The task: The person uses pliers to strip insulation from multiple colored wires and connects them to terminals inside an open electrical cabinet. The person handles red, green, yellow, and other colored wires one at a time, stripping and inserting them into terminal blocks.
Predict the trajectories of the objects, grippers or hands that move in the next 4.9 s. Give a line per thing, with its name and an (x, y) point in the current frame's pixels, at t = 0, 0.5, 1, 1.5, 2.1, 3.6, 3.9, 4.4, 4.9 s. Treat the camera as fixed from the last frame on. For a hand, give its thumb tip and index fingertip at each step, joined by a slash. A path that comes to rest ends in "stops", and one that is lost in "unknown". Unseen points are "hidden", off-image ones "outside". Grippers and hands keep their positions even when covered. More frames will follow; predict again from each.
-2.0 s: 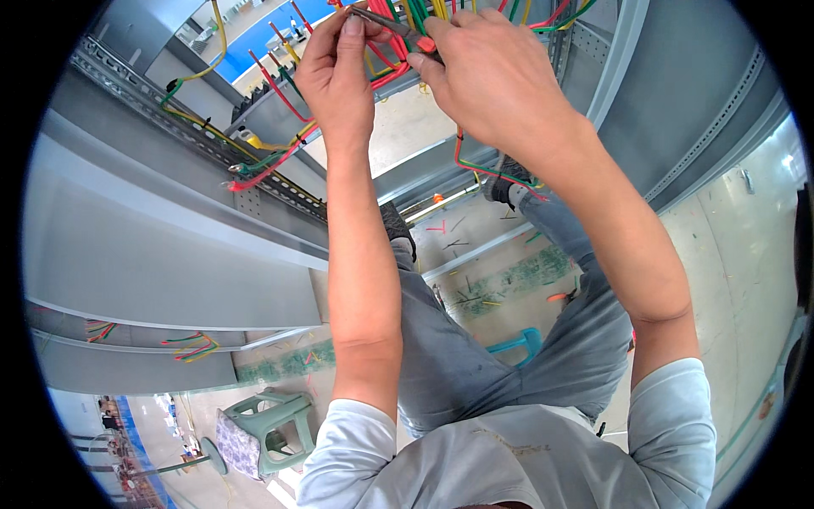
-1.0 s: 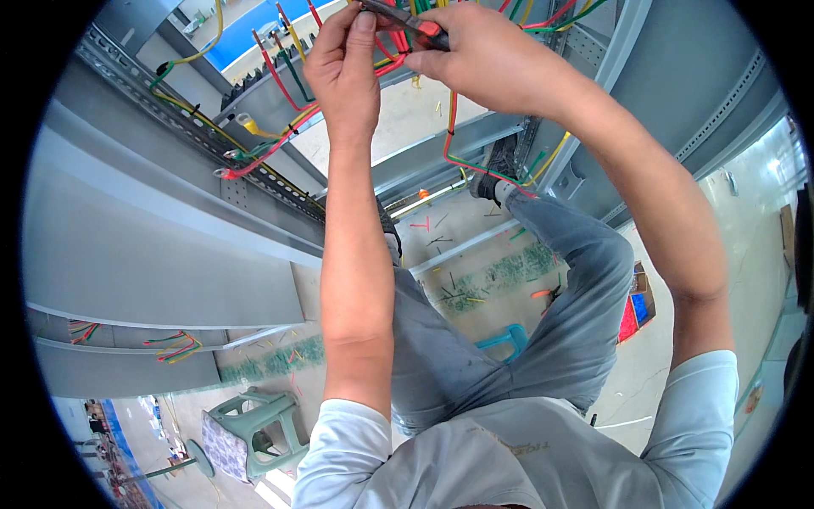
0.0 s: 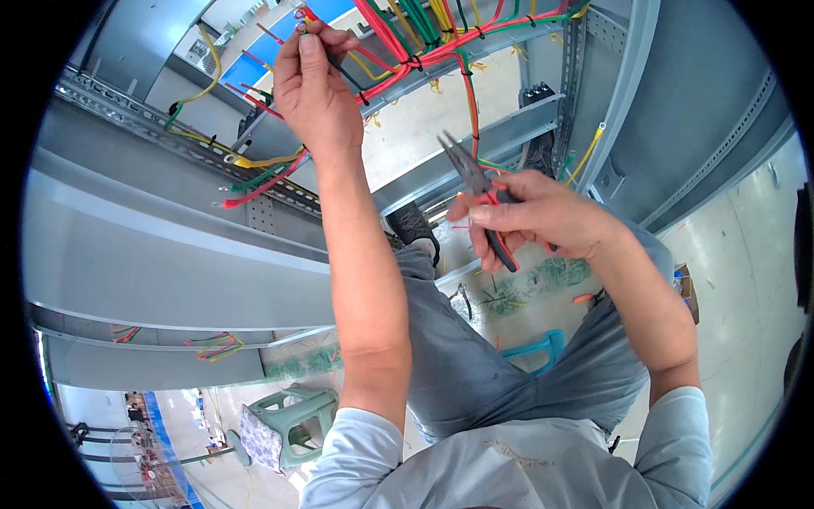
red and black needle-nose pliers: (487, 195) (499, 178) (475, 165) (474, 174) (389, 92) (362, 98) (361, 102) (410, 50) (395, 87)
thin green wire: (346, 76) (347, 72) (344, 55) stops
thin red wire: (273, 37) (273, 37) (273, 37) (273, 37) (290, 66) (281, 72) (286, 79) (307, 64) (290, 90)
left hand: (305, 43)/(314, 26) (329, 48)/(333, 29) (328, 69)/(321, 54) (325, 59)/(285, 48) (340, 49)/(326, 35) (314, 73)/(322, 49) (332, 78)/(333, 51) (363, 61)/(351, 36) (337, 83)/(337, 47)
right hand: (475, 208)/(459, 217) (485, 200)/(477, 194) (460, 180)/(469, 182) (462, 193)/(458, 191) (379, 93)/(361, 137) (347, 107)/(348, 140) (355, 114)/(370, 146) (419, 71)/(432, 55) (394, 109)/(418, 93)

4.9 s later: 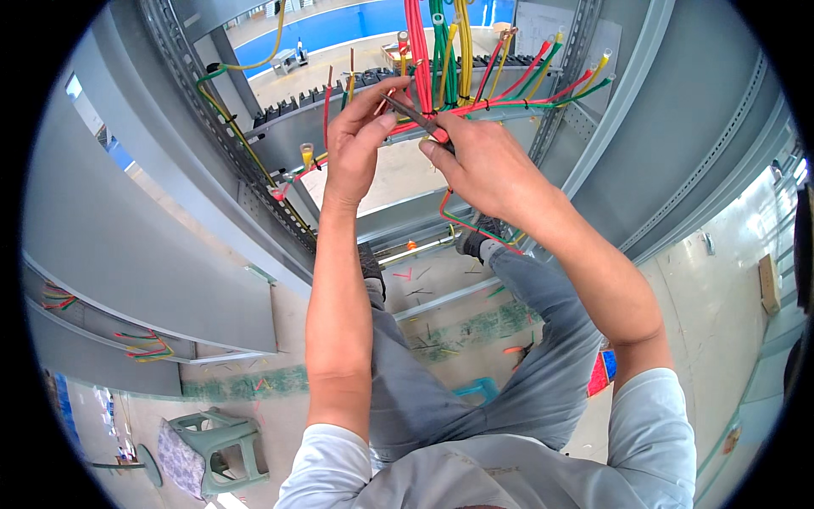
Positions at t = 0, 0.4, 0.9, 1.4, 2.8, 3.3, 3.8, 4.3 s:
red and black needle-nose pliers: (435, 131) (435, 134) (406, 161) (449, 155) (448, 80) (441, 110) (443, 119) (443, 121)
thin red wire: (385, 102) (388, 101) (361, 112) (391, 94) (388, 65) (386, 74) (387, 81) (385, 86)
left hand: (395, 111)/(403, 82) (394, 105)/(403, 86) (379, 118)/(387, 98) (390, 102)/(398, 77) (405, 75)/(410, 52) (397, 84)/(401, 63) (404, 86)/(406, 72) (398, 94)/(407, 74)
right hand: (432, 148)/(447, 141) (428, 151)/(441, 146) (388, 188)/(400, 206) (438, 170)/(436, 152) (475, 100)/(461, 63) (419, 141)/(432, 140) (425, 155)/(427, 146) (434, 142)/(436, 122)

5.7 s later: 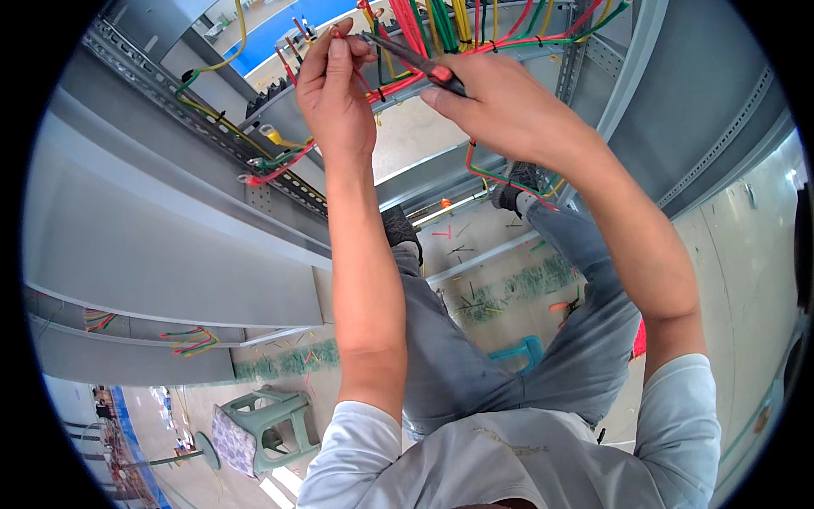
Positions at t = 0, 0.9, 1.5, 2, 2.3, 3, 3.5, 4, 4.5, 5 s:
red and black needle-nose pliers: (436, 74) (414, 59) (407, 49) (394, 74) (417, 74) (477, 211) (494, 269) (399, 149) (384, 112) (389, 125)
thin red wire: (361, 79) (359, 85) (364, 91) (333, 44) (354, 80) (362, 75) (345, 48) stops
thin yellow wire: (312, 39) (312, 39) (312, 39) (312, 39) (312, 39) (312, 39) (312, 39) (324, 71) (317, 82) (317, 100)
left hand: (337, 43)/(346, 21) (342, 48)/(349, 24) (344, 47)/(349, 24) (336, 56)/(347, 33) (329, 42)/(336, 21) (328, 39)/(338, 24) (338, 70)/(307, 56) (336, 73)/(341, 54) (338, 82)/(344, 56) (355, 97)/(361, 70)
right hand: (431, 96)/(455, 97) (431, 77)/(437, 67) (436, 70)/(437, 54) (376, 111)/(397, 125) (396, 99)/(412, 117) (464, 226)/(461, 237) (490, 284)/(482, 275) (394, 166)/(386, 177) (374, 120)/(370, 140) (374, 134)/(405, 161)

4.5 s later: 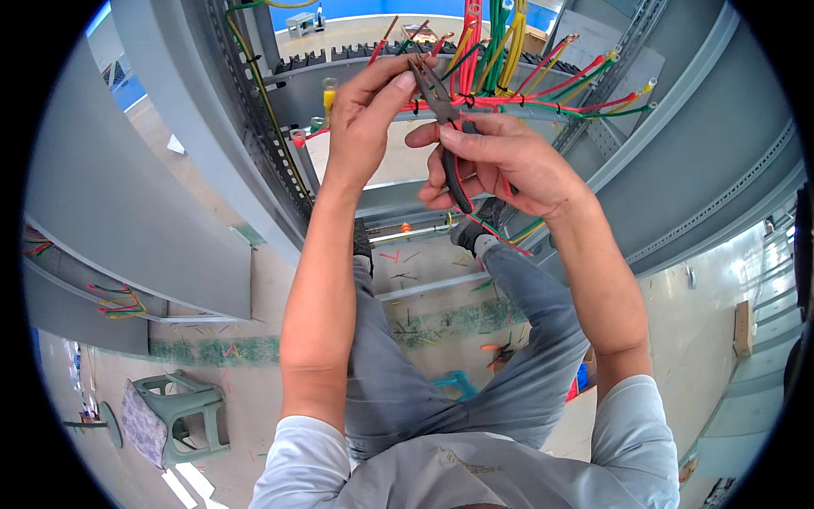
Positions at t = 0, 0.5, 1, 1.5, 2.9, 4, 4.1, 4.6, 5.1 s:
red and black needle-nose pliers: (452, 125) (455, 138) (486, 123) (466, 125) (458, 127) (475, 154) (487, 132) (486, 85) (493, 72)
thin yellow wire: (415, 69) (410, 85) (445, 84) (436, 83) (434, 82) (439, 67) (441, 64) (447, 50) (460, 37)
left hand: (414, 78)/(426, 57) (427, 99)/(435, 77) (454, 98)/(456, 71) (430, 92)/(446, 72) (427, 89)/(440, 72) (417, 76)/(430, 52) (424, 72)/(436, 51) (443, 63)/(448, 40) (449, 54)/(452, 24)
right hand: (447, 128)/(420, 144) (441, 140)/(455, 175) (476, 131)/(491, 125) (458, 141)/(472, 131) (449, 140)/(463, 135) (464, 165)/(462, 146) (483, 146)/(490, 112) (508, 110)/(513, 63) (507, 101)/(511, 81)

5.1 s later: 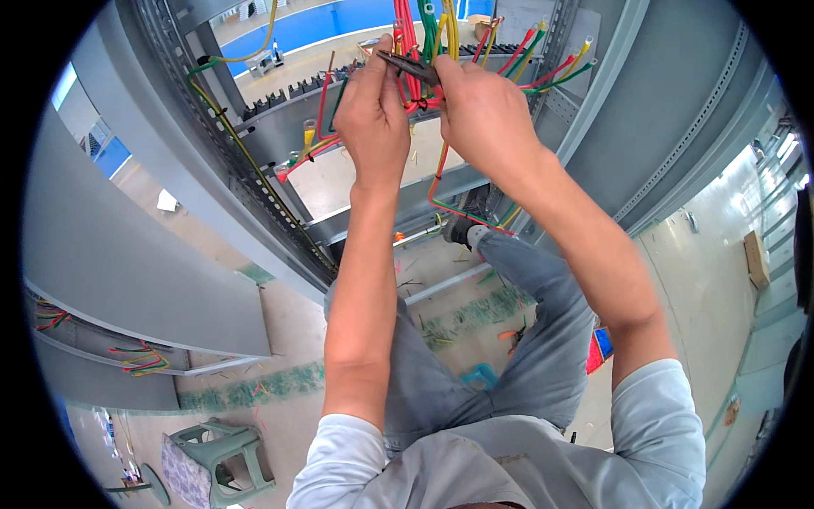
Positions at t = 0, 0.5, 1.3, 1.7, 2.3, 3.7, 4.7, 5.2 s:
red and black needle-nose pliers: (430, 75) (414, 124) (442, 257) (451, 261) (402, 107) (415, 149) (402, 131) (454, 271)
thin yellow wire: (385, 56) (366, 83) (348, 115) (347, 117) (346, 74) (341, 111) (346, 110) (335, 99)
left hand: (386, 70)/(382, 43) (370, 89)/(370, 60) (346, 77)/(349, 61) (342, 79)/(347, 63) (351, 81)/(354, 63) (331, 68)/(337, 53) (337, 69)/(341, 52) (327, 63)/(324, 54)
right hand: (449, 98)/(448, 79) (387, 148)/(401, 156) (436, 281)/(420, 264) (443, 273)/(444, 279) (413, 128)/(419, 111) (401, 161)/(403, 177) (394, 152)/(410, 160) (449, 278)/(437, 279)

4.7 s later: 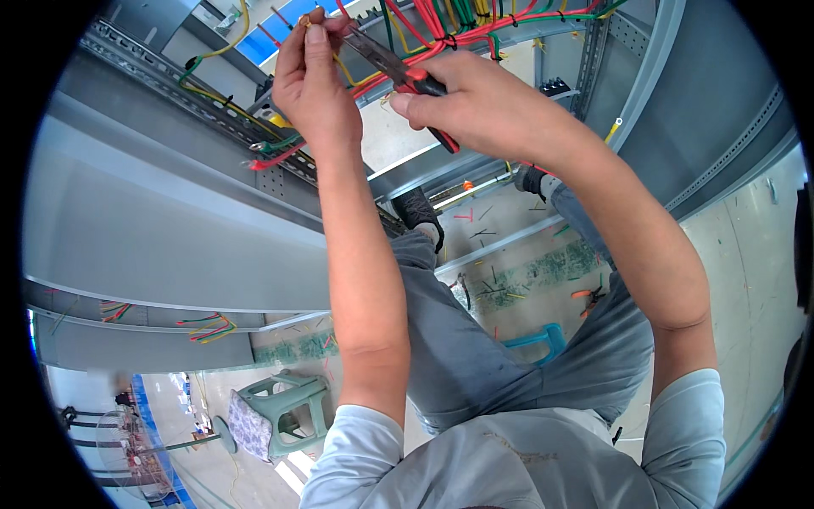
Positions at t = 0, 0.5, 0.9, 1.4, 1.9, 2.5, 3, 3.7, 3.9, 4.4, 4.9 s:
red and black needle-nose pliers: (411, 80) (510, 235) (526, 289) (516, 301) (516, 308) (519, 310) (521, 304) (515, 303) (518, 308) (522, 284) (516, 272)
thin yellow wire: (343, 69) (335, 58) (333, 57) (335, 58) (334, 64) (335, 57) (334, 56) (316, 26) (330, 11) (359, 58) hidden
left hand: (315, 30)/(319, 10) (310, 25)/(309, 16) (307, 26)/(303, 18) (315, 35)/(307, 21) (318, 45)/(309, 27) (340, 67)/(314, 48) (325, 65)/(299, 52) (321, 33)/(316, 27) (333, 22)/(327, 17) (493, 228)/(481, 191) (535, 233)/(533, 233)
right hand: (402, 107)/(431, 113) (502, 245)/(492, 243) (521, 294)/(515, 298) (509, 306)/(504, 308) (508, 313)/(506, 319) (514, 320)/(510, 317) (517, 312)/(510, 308) (509, 311)/(505, 308) (511, 313)/(509, 317) (513, 295)/(510, 293) (513, 307)/(524, 282)

